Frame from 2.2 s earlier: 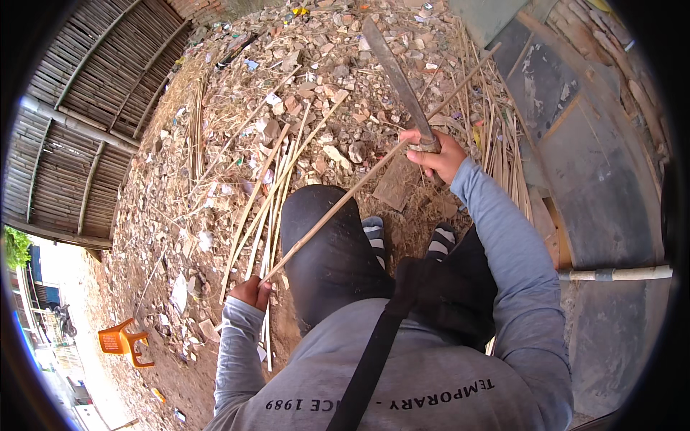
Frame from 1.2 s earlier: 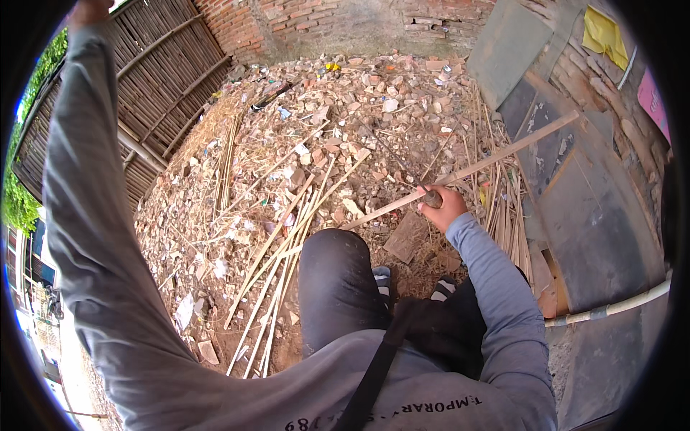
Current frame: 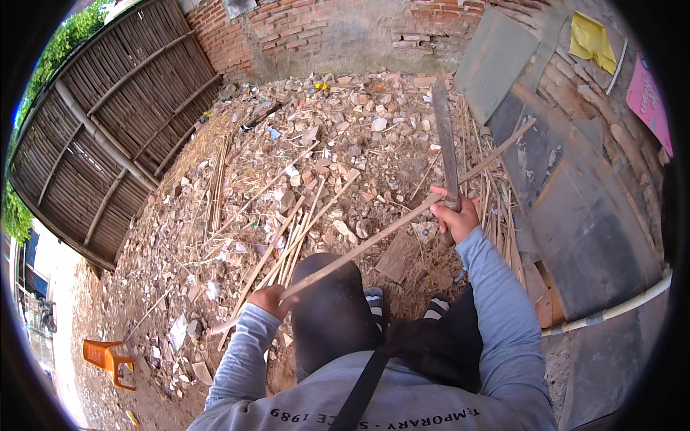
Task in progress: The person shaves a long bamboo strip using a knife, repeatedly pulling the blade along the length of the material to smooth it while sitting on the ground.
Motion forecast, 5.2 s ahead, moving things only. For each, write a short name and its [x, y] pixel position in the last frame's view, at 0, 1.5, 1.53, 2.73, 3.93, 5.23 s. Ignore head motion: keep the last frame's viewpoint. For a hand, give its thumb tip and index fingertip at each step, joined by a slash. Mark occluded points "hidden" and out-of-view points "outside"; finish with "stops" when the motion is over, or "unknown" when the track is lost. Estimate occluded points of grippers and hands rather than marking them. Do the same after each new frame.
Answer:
long bamboo strip: [377, 238] [363, 263] [363, 264] [361, 260] stops
long knife with wooden handle: [446, 145] [380, 217] [376, 222] [369, 229] [379, 222] [403, 221]
left hand: [296, 299]/[283, 296] [297, 322]/[285, 327] [297, 322]/[284, 328] [293, 321]/[280, 329] [289, 319]/[278, 325] [289, 313]/[281, 321]
right hand: [435, 208]/[433, 190] [421, 244]/[424, 233] [419, 248]/[420, 237] [422, 245]/[422, 235] [428, 239]/[429, 224] [429, 243]/[430, 232]

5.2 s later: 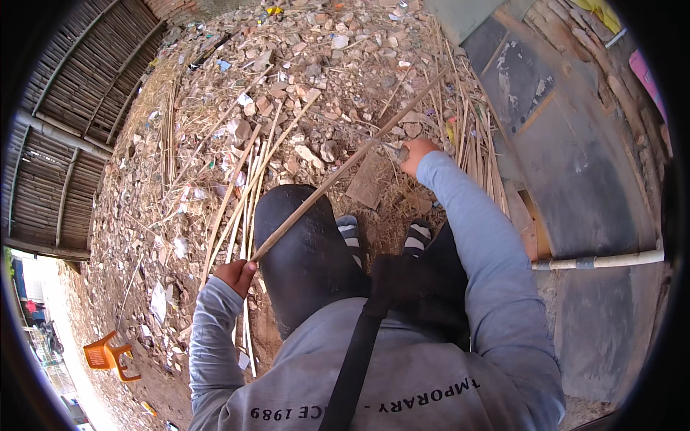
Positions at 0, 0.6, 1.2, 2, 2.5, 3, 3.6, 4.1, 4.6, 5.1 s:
long bamboo strip: [328, 184] [330, 187] [333, 184] [333, 193] [326, 190] [327, 191] [325, 196] [328, 198] [323, 198] [325, 178]
long knife with wooden handle: [372, 140] [336, 149] [384, 128] [372, 81] [318, 172] [354, 122] [327, 164] [355, 136] [322, 162] [353, 112]
left hand: [255, 264]/[250, 273] [254, 266]/[248, 276] [253, 268]/[247, 274] [267, 280]/[258, 282] [268, 275]/[260, 284] [270, 271]/[260, 285] [268, 272]/[258, 285] [264, 270]/[255, 282] [263, 273]/[255, 282] [267, 271]/[263, 283]
right hand: [404, 164]/[404, 152] [400, 163]/[401, 152] [415, 146]/[423, 133] [385, 150]/[381, 137] [379, 184]/[380, 165] [392, 161]/[395, 149] [386, 182]/[385, 163] [399, 164]/[399, 147] [388, 173]/[390, 163] [401, 153]/[405, 133]

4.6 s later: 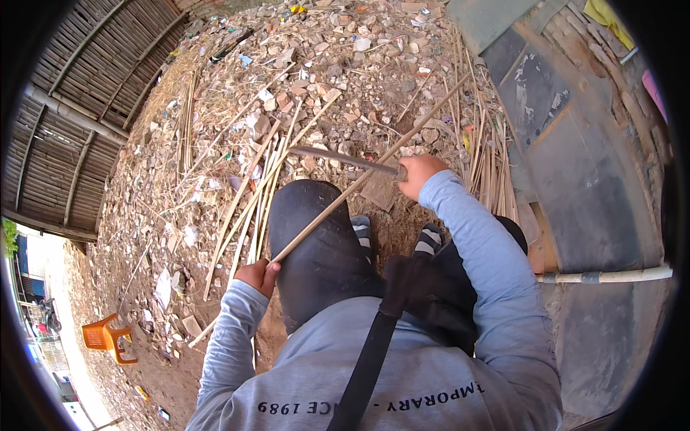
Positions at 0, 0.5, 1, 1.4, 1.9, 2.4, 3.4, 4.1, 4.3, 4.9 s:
long bamboo strip: [345, 195] [349, 176] [349, 177] [348, 176] [347, 182] [343, 181] [344, 187] [343, 190] [338, 188] [350, 190]
long knife with wooden handle: [347, 159] [381, 113] [348, 166] [329, 179] [344, 148] [359, 137] [352, 156] [369, 141] [369, 139] [402, 115]
right hand: [410, 176]/[413, 167] [425, 158]/[430, 139] [407, 181]/[412, 163] [395, 188]/[399, 174] [399, 179]/[401, 167] [408, 171]/[410, 157] [412, 177]/[413, 170] [413, 175]/[419, 166] [414, 171]/[415, 160] [432, 163]/[436, 154]

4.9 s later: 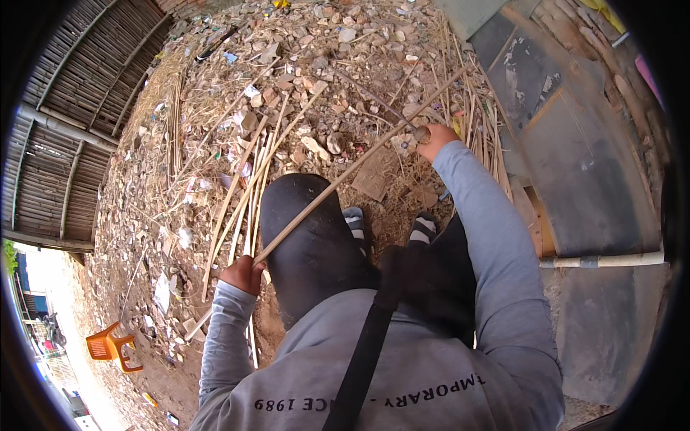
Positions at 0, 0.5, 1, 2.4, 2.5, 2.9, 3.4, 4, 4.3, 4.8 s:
long bamboo strip: [335, 184] [329, 187] [328, 173] [322, 182] [324, 179] [326, 182] [326, 182] [326, 180] [321, 178] [325, 172]
long knife with wooden handle: [383, 105] [378, 106] [325, 149] [303, 173] [313, 160] [307, 164] [307, 175] [300, 177] [294, 185] [299, 182]
left hand: [263, 265]/[250, 270] [257, 265]/[246, 272] [254, 265]/[254, 280] [269, 275]/[261, 282] [272, 275]/[265, 281] [274, 271]/[260, 276] [274, 271]/[261, 277] [275, 272]/[260, 276] [276, 270]/[260, 275] [282, 260]/[266, 266]
right hand: [417, 151]/[420, 141] [425, 144]/[427, 133] [391, 171]/[391, 156] [372, 179]/[372, 166] [372, 181]/[372, 167] [365, 182]/[368, 171] [369, 182]/[368, 168] [371, 184]/[370, 173] [363, 187]/[363, 174] [363, 190]/[362, 179]

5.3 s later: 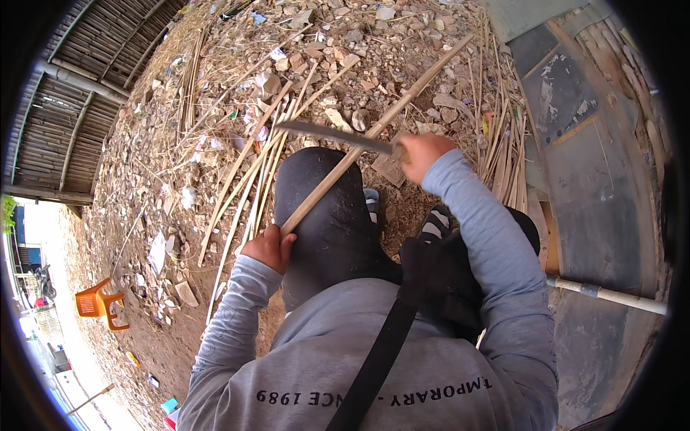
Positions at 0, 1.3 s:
long knife with wooden handle: [341, 136] [374, 107]
right hand: [405, 161]/[402, 149] [421, 149]/[422, 138]

